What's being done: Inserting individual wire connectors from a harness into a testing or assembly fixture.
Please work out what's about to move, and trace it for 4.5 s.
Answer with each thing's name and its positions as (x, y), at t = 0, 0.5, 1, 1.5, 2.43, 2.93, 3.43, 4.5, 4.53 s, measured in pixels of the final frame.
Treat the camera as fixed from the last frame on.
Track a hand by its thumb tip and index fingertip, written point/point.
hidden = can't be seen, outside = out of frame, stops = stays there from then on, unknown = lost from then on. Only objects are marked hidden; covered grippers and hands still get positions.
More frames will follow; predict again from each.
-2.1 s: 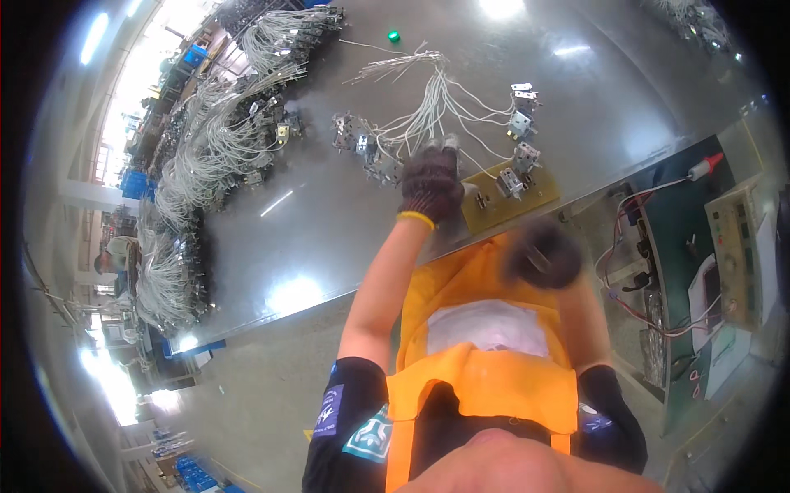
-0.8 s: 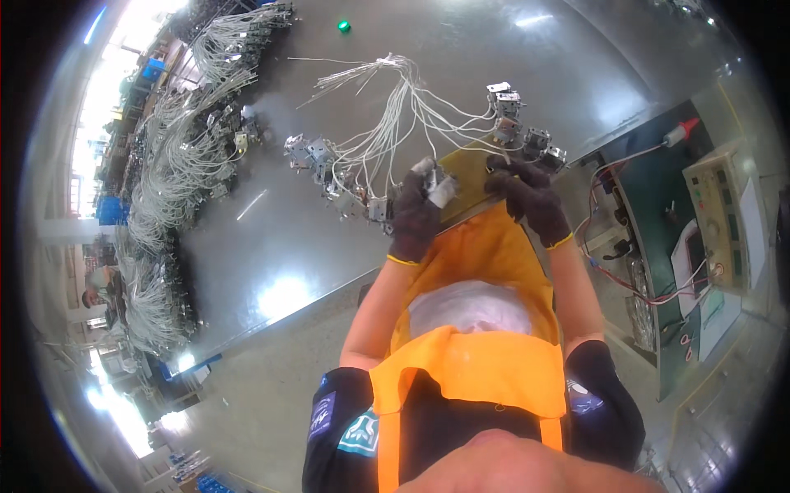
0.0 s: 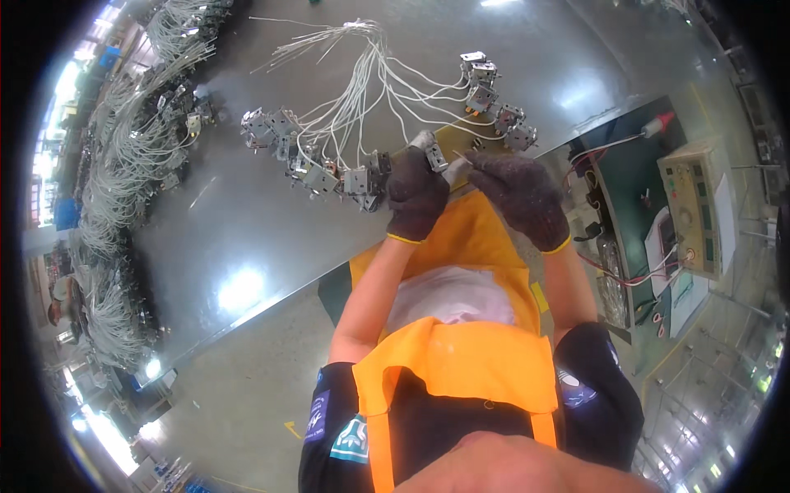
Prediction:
white wire harness with metal connectors: (377, 92) (379, 90) (379, 90) (372, 94) (393, 92) stops
small yellow-handled screwdriver: (464, 159) (462, 161) (461, 164) (459, 166) (478, 139) hidden hidden hidden hidden
left hand: (459, 161)/(429, 139) (450, 164)/(440, 143) (454, 158)/(440, 139) (423, 171)/(415, 136) (437, 166)/(421, 138) (447, 162)/(436, 138) (449, 157)/(442, 145) (455, 163)/(444, 146) (454, 162)/(443, 143)
right hand: (471, 181)/(469, 158) (458, 172)/(461, 166) (461, 172)/(465, 169) (446, 190)/(439, 168) (487, 150)/(476, 138) (450, 171)/(449, 162) (459, 167)/(465, 162) (457, 174)/(455, 165) (456, 173)/(455, 165)

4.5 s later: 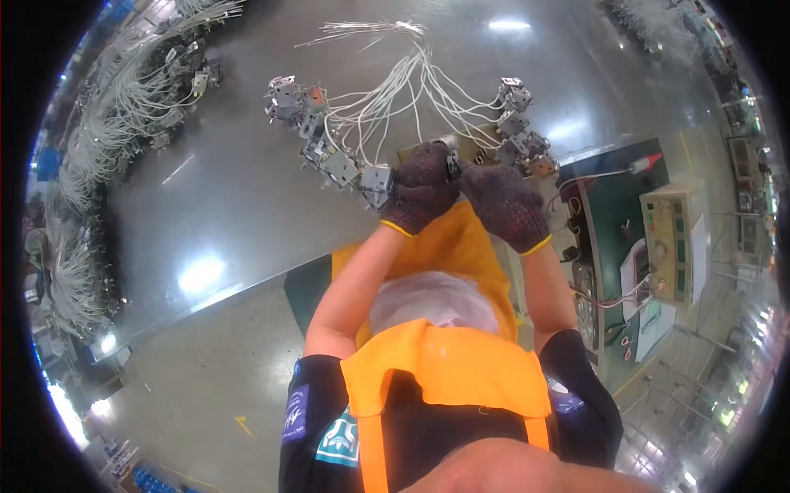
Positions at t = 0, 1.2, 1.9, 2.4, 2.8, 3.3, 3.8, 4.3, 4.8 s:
white wire harness with metal connectors: (416, 90) (428, 91) (415, 78) (419, 81) (419, 79) (420, 79) (420, 78) (423, 75) (415, 83)
small yellow-handled screwdriver: hidden (510, 160) (550, 153) (469, 175) hidden hidden hidden (482, 166) (480, 165)
left hand: (461, 169)/(452, 151) (370, 197)/(396, 176) (436, 179)/(419, 147) (461, 170)/(447, 141) (459, 166)/(453, 153) (463, 173)/(453, 150) (465, 177)/(459, 158) (388, 144)/(397, 113) (446, 173)/(422, 143)
right hand: (463, 180)/(461, 173) (495, 149)/(506, 127) (541, 145)/(543, 133) (469, 183)/(465, 163) (461, 178)/(466, 177) (468, 186)/(472, 181) (468, 185)/(465, 175) (468, 170)/(461, 153) (486, 184)/(480, 160)

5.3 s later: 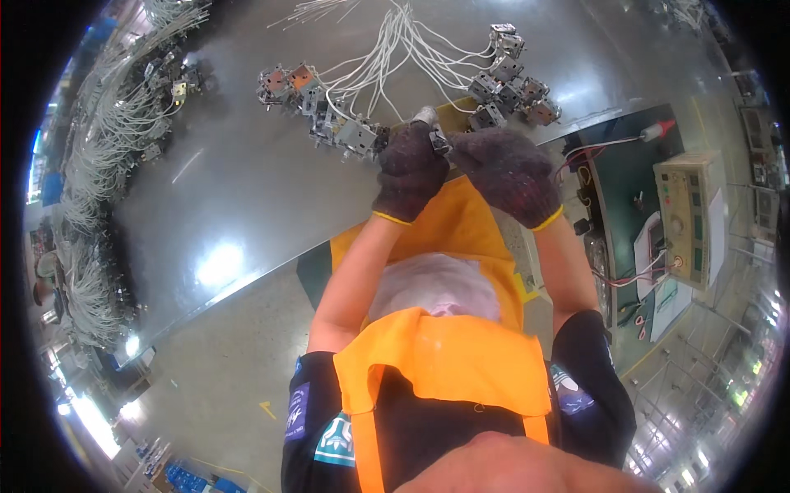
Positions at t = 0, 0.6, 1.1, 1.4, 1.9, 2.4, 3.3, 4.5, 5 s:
white wire harness with metal connectors: (402, 57) (407, 54) (405, 46) (403, 54) (406, 45) (406, 44) (408, 33) (398, 55) (395, 57)
small yellow-handled screwdriver: (460, 144) (453, 150) (454, 149) (468, 119) (447, 144) (452, 140) (460, 136) hidden (453, 147)
left hand: (442, 148)/(431, 124) (445, 159)/(435, 116) (427, 129)/(418, 85) (427, 177)/(419, 145) (450, 150)/(431, 119) (446, 140)/(437, 121) (412, 119)/(421, 89) (452, 145)/(440, 115) (435, 157)/(425, 119)
right hand: (453, 156)/(452, 145) (457, 156)/(450, 146) (441, 152)/(435, 127) (451, 126)/(444, 101) (453, 157)/(450, 141) (455, 165)/(456, 161) (438, 138)/(437, 121) (456, 152)/(463, 150) (457, 158)/(455, 149)

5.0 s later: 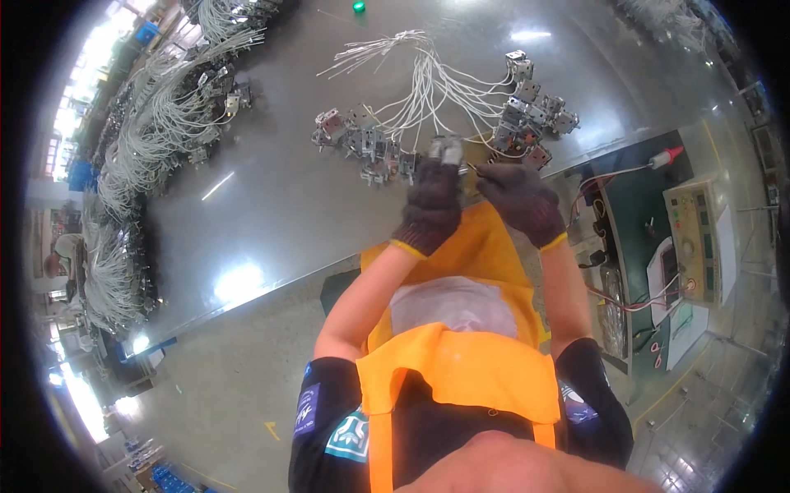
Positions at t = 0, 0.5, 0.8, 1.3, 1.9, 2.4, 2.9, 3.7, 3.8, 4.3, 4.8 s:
white wire harness with metal connectors: (428, 92) (445, 86) (428, 91) (417, 91) (427, 79) (421, 85) (420, 89) (418, 88) (418, 87) (433, 82) (422, 81)
small yellow-handled screwdriver: (476, 173) (465, 172) (458, 171) (447, 170) (530, 168) (474, 166) (474, 168) (474, 170) (479, 166) (483, 166) hidden
left hand: (461, 182)/(453, 148) (403, 142)/(407, 104) (376, 171)/(387, 134) (413, 163)/(383, 143) (448, 170)/(442, 144) (471, 173)/(453, 143) (479, 172)/(467, 155) (372, 121)/(369, 97) (376, 116)/(371, 87) (476, 158)/(461, 125) (472, 172)/(454, 141)
right hand: (480, 182)/(479, 175) (403, 159)/(405, 117) (415, 164)/(399, 133) (434, 175)/(433, 149) (518, 153)/(506, 136) (481, 181)/(476, 168) (475, 183)/(476, 176) (462, 171)/(463, 152) (464, 163)/(465, 141) (471, 164)/(469, 147) (486, 155)/(474, 145)

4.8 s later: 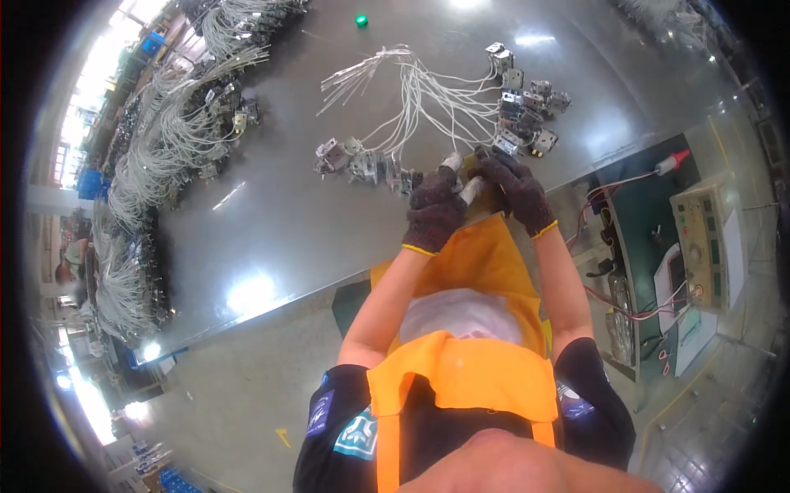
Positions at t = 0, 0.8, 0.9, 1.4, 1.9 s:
small yellow-handled screwdriver: hidden hidden hidden (473, 191) (447, 187)
left hand: (474, 187)/(455, 157) (481, 187)/(467, 162) (481, 186)/(469, 161) (384, 182)/(376, 142) (376, 185)/(377, 147)
right hand: (487, 170)/(476, 161) (476, 195)/(478, 191) (476, 194)/(477, 188) (456, 192)/(454, 169) (428, 189)/(446, 150)

